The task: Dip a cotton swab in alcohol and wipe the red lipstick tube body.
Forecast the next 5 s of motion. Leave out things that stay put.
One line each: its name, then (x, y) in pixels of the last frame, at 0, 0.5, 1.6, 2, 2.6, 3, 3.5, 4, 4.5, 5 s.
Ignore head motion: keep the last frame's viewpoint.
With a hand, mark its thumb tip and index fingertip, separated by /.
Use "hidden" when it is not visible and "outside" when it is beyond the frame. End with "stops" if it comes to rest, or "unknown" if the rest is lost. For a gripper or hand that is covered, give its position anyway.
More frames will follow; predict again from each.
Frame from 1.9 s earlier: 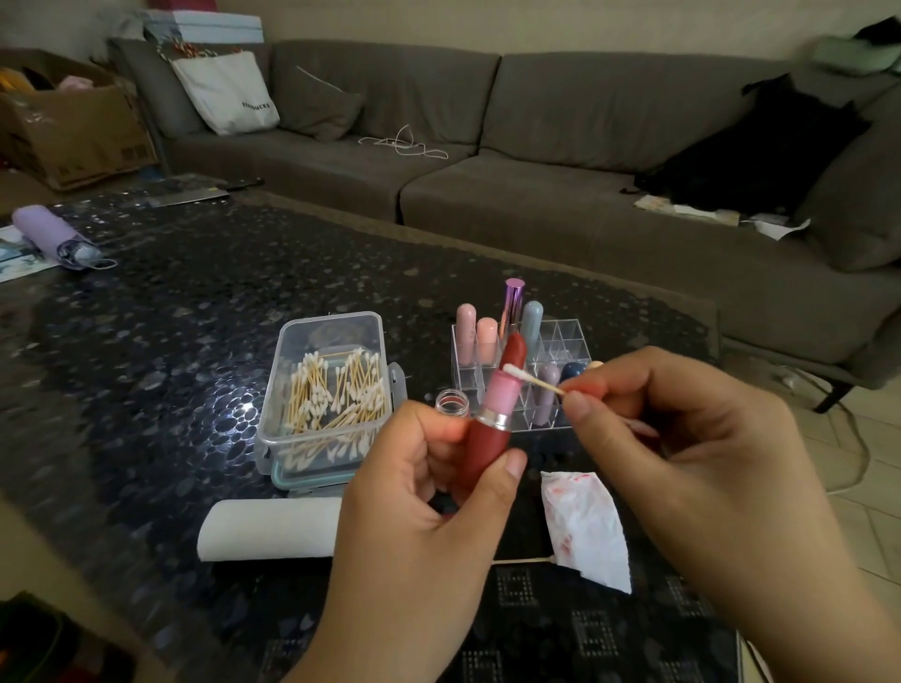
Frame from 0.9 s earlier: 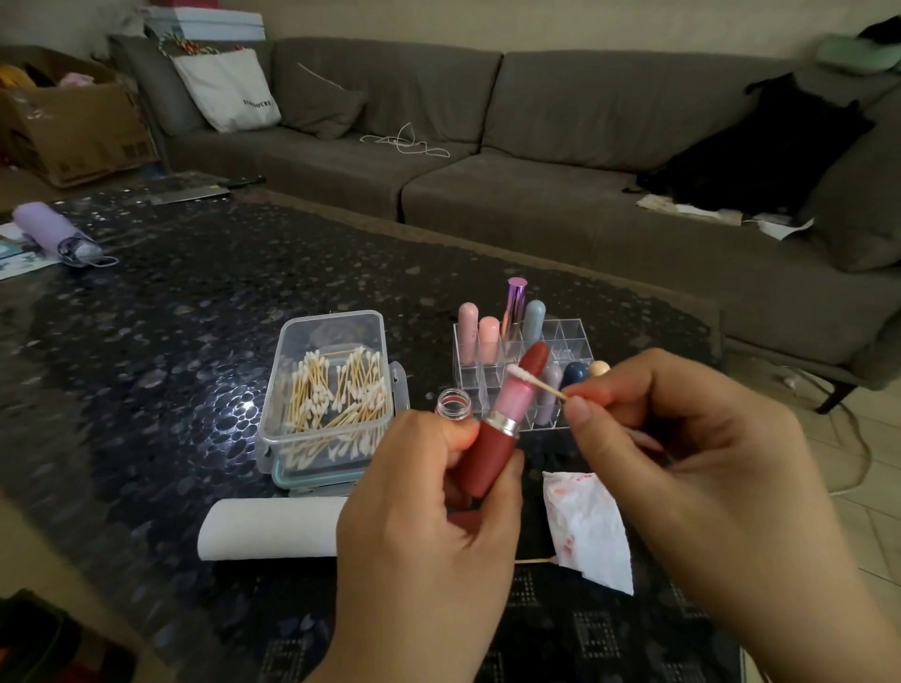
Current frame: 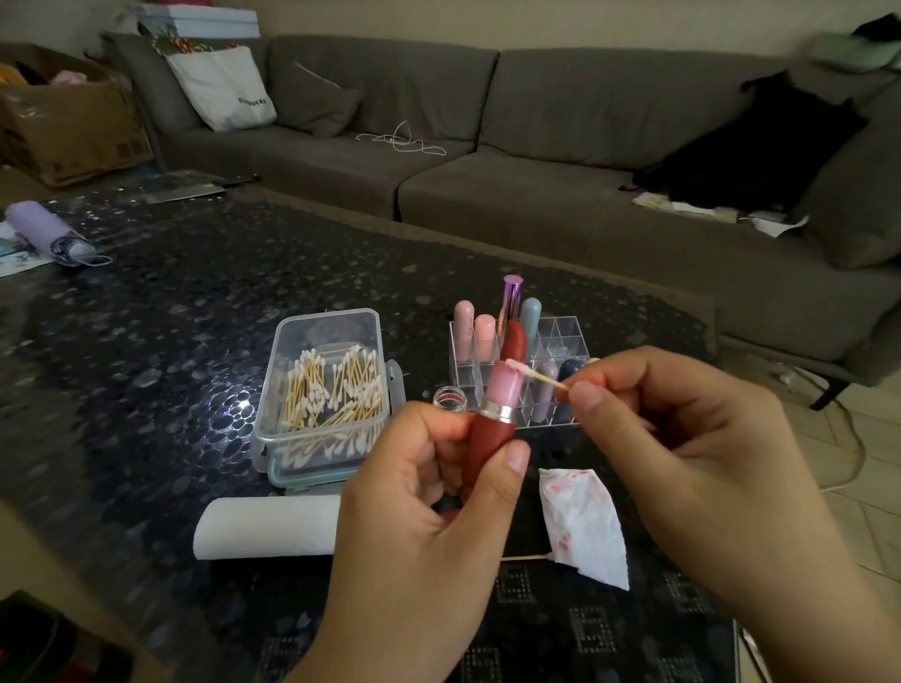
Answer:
red lipstick tube: (497, 410) (500, 406) (504, 411) (512, 420) (509, 418) (507, 419) (509, 418) (507, 421) (511, 422) (504, 417)
wooden cotton swab: (577, 391) (577, 401) (571, 418) (586, 389) (582, 396) (582, 393) (581, 394) (576, 416) (586, 404) (588, 392)
left hand: (545, 465)/(507, 425) (547, 437)/(531, 428) (500, 451)/(544, 434) (521, 463)/(549, 443) (513, 451)/(547, 443) (507, 433)/(559, 450) (547, 460)/(550, 434) (519, 434)/(562, 436) (546, 467)/(553, 449) (526, 448)/(561, 434)
right hand: (576, 408)/(550, 409) (580, 407)/(551, 417) (551, 420)/(549, 434) (583, 394)/(563, 424) (574, 402)/(556, 414) (585, 401)/(557, 409) (581, 403)/(560, 411) (573, 417)/(557, 427) (581, 408)/(565, 423) (585, 401)/(568, 413)

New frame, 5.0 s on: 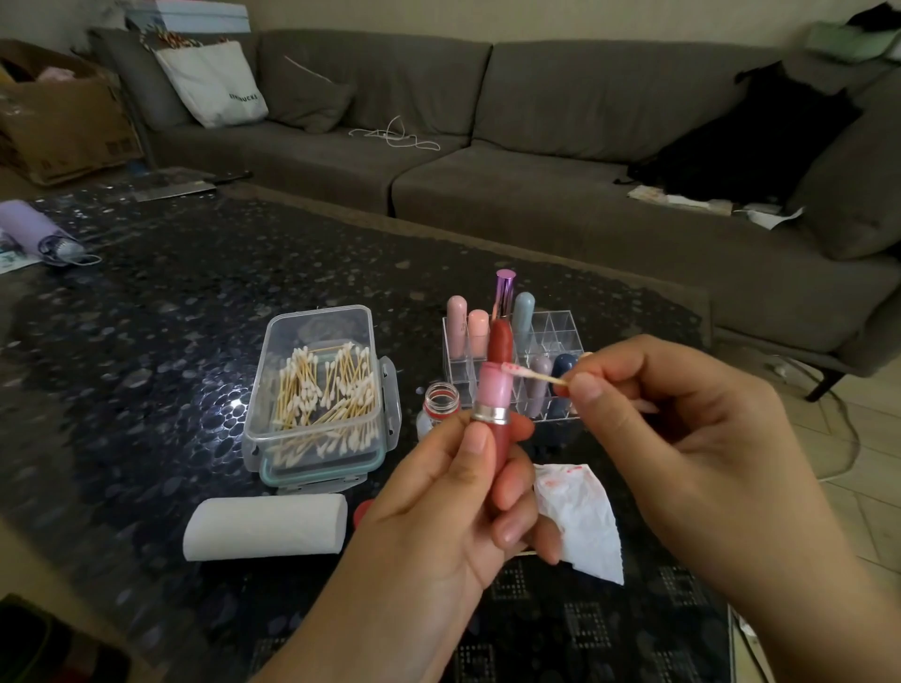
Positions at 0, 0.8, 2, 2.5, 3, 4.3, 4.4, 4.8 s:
wooden cotton swab: (577, 386) (579, 389) (579, 393) (572, 414) (576, 392) (587, 402) (583, 419) (588, 417)
left hand: (513, 445)/(551, 429) (509, 442)/(555, 449) (498, 421)/(558, 439) (494, 419)/(555, 437) (495, 416)/(561, 435) (503, 425)/(561, 433) (500, 439)/(550, 435) (513, 451)/(518, 443)
right hand: (573, 395)/(557, 407) (576, 399)/(564, 411) (574, 399)/(563, 415) (574, 418)/(563, 432) (565, 406)/(559, 402) (586, 419)/(570, 422) (583, 428)/(568, 434) (582, 429)/(568, 435)

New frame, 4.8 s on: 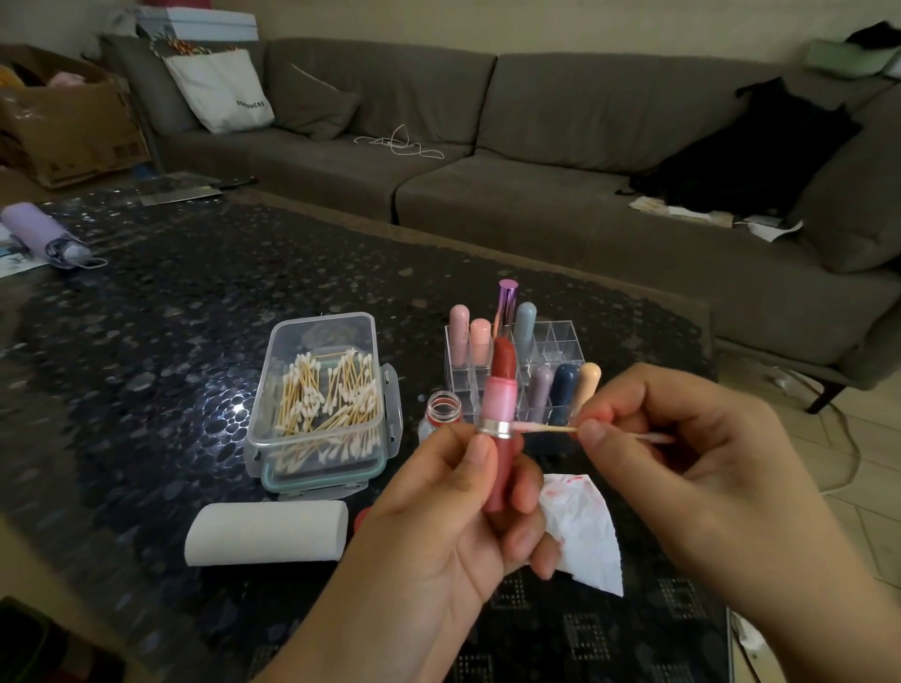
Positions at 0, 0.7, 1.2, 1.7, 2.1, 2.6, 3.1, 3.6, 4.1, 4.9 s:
wooden cotton swab: (590, 431) (587, 429) (581, 430) (575, 429) (567, 435) (589, 427) (576, 432) (590, 427) (590, 427) (576, 438)
left hand: (516, 464)/(521, 455) (517, 456)/(536, 476) (545, 493)/(539, 436) (532, 479)/(546, 459) (547, 486)/(549, 461) (531, 471)/(562, 460) (557, 495)/(539, 465) (518, 438)/(569, 457) (503, 433)/(570, 451) (532, 439)/(547, 450)
right hand: (584, 443)/(570, 448) (586, 438)/(570, 446) (561, 439)/(558, 462) (578, 436)/(543, 448) (565, 442)/(541, 457) (589, 430)/(558, 440) (558, 437)/(550, 456) (566, 425)/(563, 446) (570, 429)/(560, 452) (543, 421)/(557, 464)

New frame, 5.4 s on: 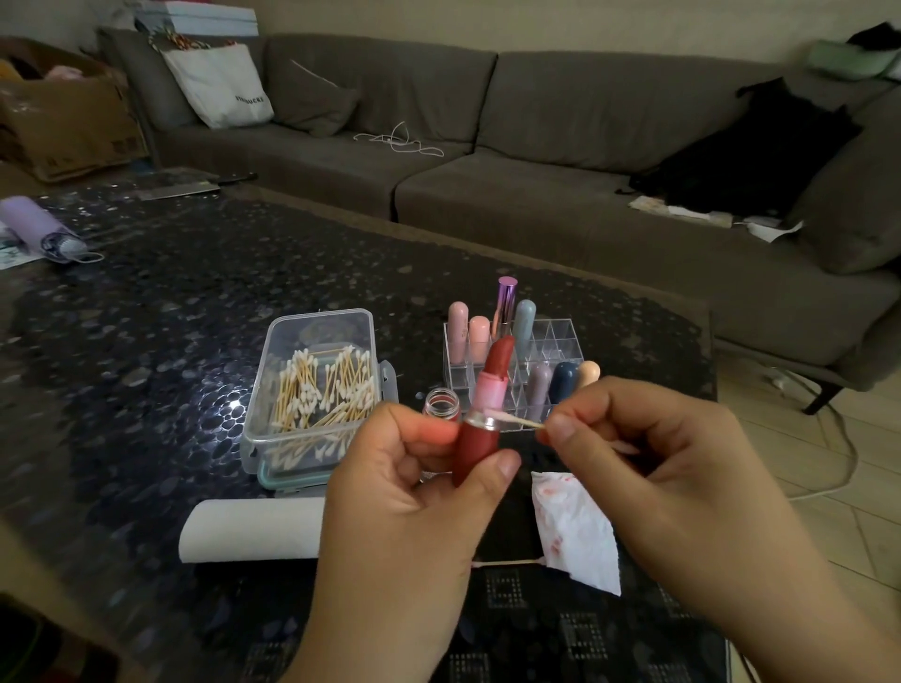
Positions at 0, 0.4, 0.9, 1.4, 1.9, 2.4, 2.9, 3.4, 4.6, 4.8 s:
red lipstick tube: (483, 417) (487, 423) (497, 444) (524, 467) (519, 484) stops
wooden cotton swab: (559, 430) (553, 439) (615, 476) (685, 500) (682, 506) (676, 505) (629, 515) (615, 513) (568, 546) (570, 552)
red lipstick cap: hidden hidden hidden hidden hidden hidden (460, 524) (482, 512) (477, 535) (477, 536)
left hand: (523, 462)/(483, 444) (522, 461)/(478, 431) (518, 465)/(516, 448) (538, 483)/(548, 470) (534, 493)/(530, 481) (544, 502)/(510, 446) (478, 512)/(471, 455) (507, 508)/(519, 484) (486, 519)/(516, 507) (498, 537)/(516, 515)
right hand: (528, 418)/(534, 449) (526, 432)/(527, 456) (603, 456)/(600, 484) (672, 475)/(674, 504) (664, 479)/(673, 515) (658, 480)/(666, 511) (613, 487)/(621, 513) (594, 502)/(603, 528) (544, 561)/(546, 578) (550, 567)/(559, 587)

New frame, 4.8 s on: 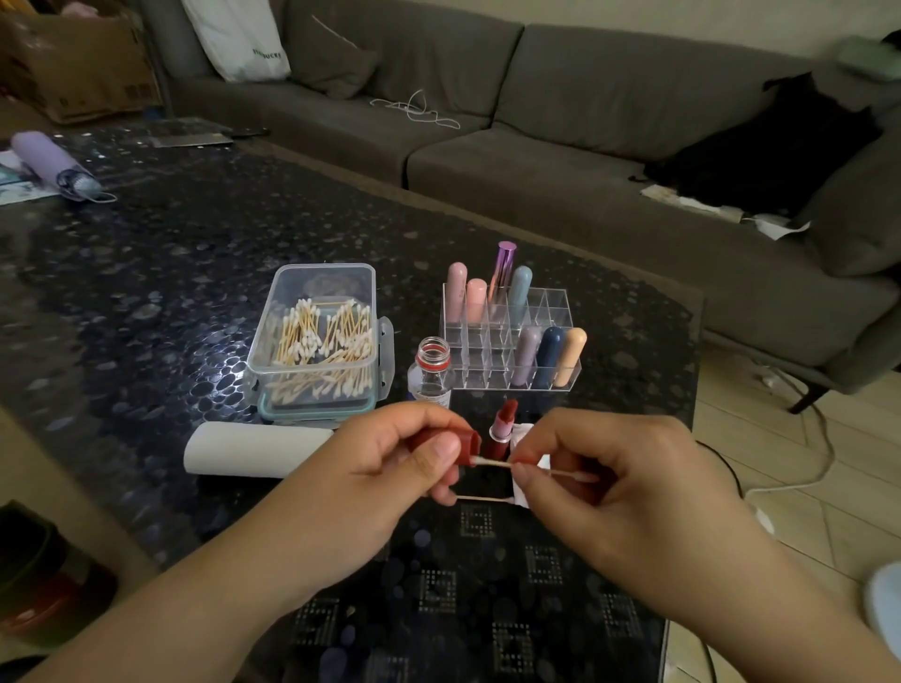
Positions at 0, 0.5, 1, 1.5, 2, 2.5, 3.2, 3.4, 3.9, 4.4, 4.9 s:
red lipstick tube: (500, 432) (500, 432) (500, 432) (500, 432) (500, 432) (500, 432) (501, 434) (489, 419) (439, 425) (474, 434) (505, 424)
wooden cotton swab: (532, 469) (529, 462) (536, 468) (557, 457) (562, 467) (559, 468) (563, 468) (565, 454) (515, 458) (513, 482) (511, 507)
left hand: (469, 449)/(489, 438) (463, 438)/(488, 430) (476, 439)/(500, 440) (460, 446)/(476, 428) (476, 442)/(479, 421) (502, 447)/(486, 396) (515, 432)/(503, 425) (507, 423)/(496, 413) (464, 439)/(452, 434) (502, 470)/(492, 444) (533, 469)/(526, 465)
right hand: (513, 480)/(519, 496) (505, 475)/(514, 493) (513, 477)/(517, 494) (538, 448)/(542, 470) (542, 450)/(544, 459) (539, 453)/(541, 459) (549, 452)/(540, 454) (550, 444)/(541, 445) (506, 448)/(500, 435) (462, 443)/(463, 427) (501, 418)/(491, 427)

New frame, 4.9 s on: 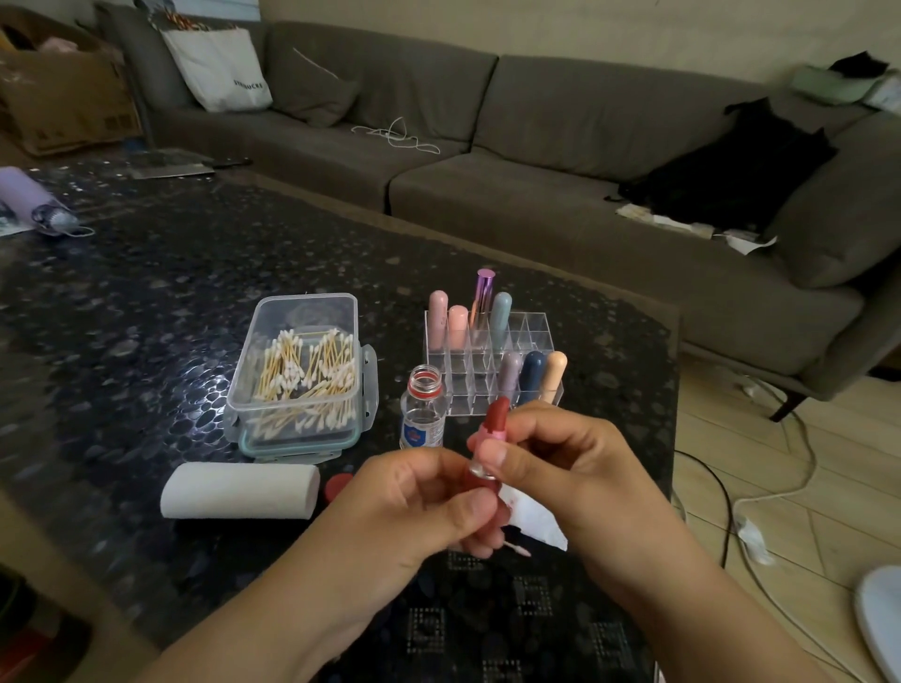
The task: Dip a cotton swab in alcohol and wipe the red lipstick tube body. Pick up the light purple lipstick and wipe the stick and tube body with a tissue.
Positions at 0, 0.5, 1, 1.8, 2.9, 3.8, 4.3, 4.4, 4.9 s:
red lipstick tube: (486, 459) (490, 462) (480, 478) (385, 435) (425, 437) (528, 308) (516, 321) stops
red lipstick cap: hidden hidden hidden (435, 475) (467, 419) (541, 284) (522, 304) stops
left hand: (515, 504)/(509, 498) (512, 510)/(495, 488) (480, 475)/(524, 506) (392, 451)/(384, 436) (442, 449)/(434, 437) (484, 283)/(477, 279) (465, 304)/(457, 297) (465, 305)/(457, 299) (445, 329)/(439, 310)
right hand: (481, 454)/(472, 461) (496, 450)/(482, 447) (493, 436)/(453, 439) (427, 476)/(424, 447) (467, 427)/(469, 408) (535, 282)/(540, 265) (520, 309)/(521, 273) (519, 297)/(521, 271) (499, 342)/(500, 329)

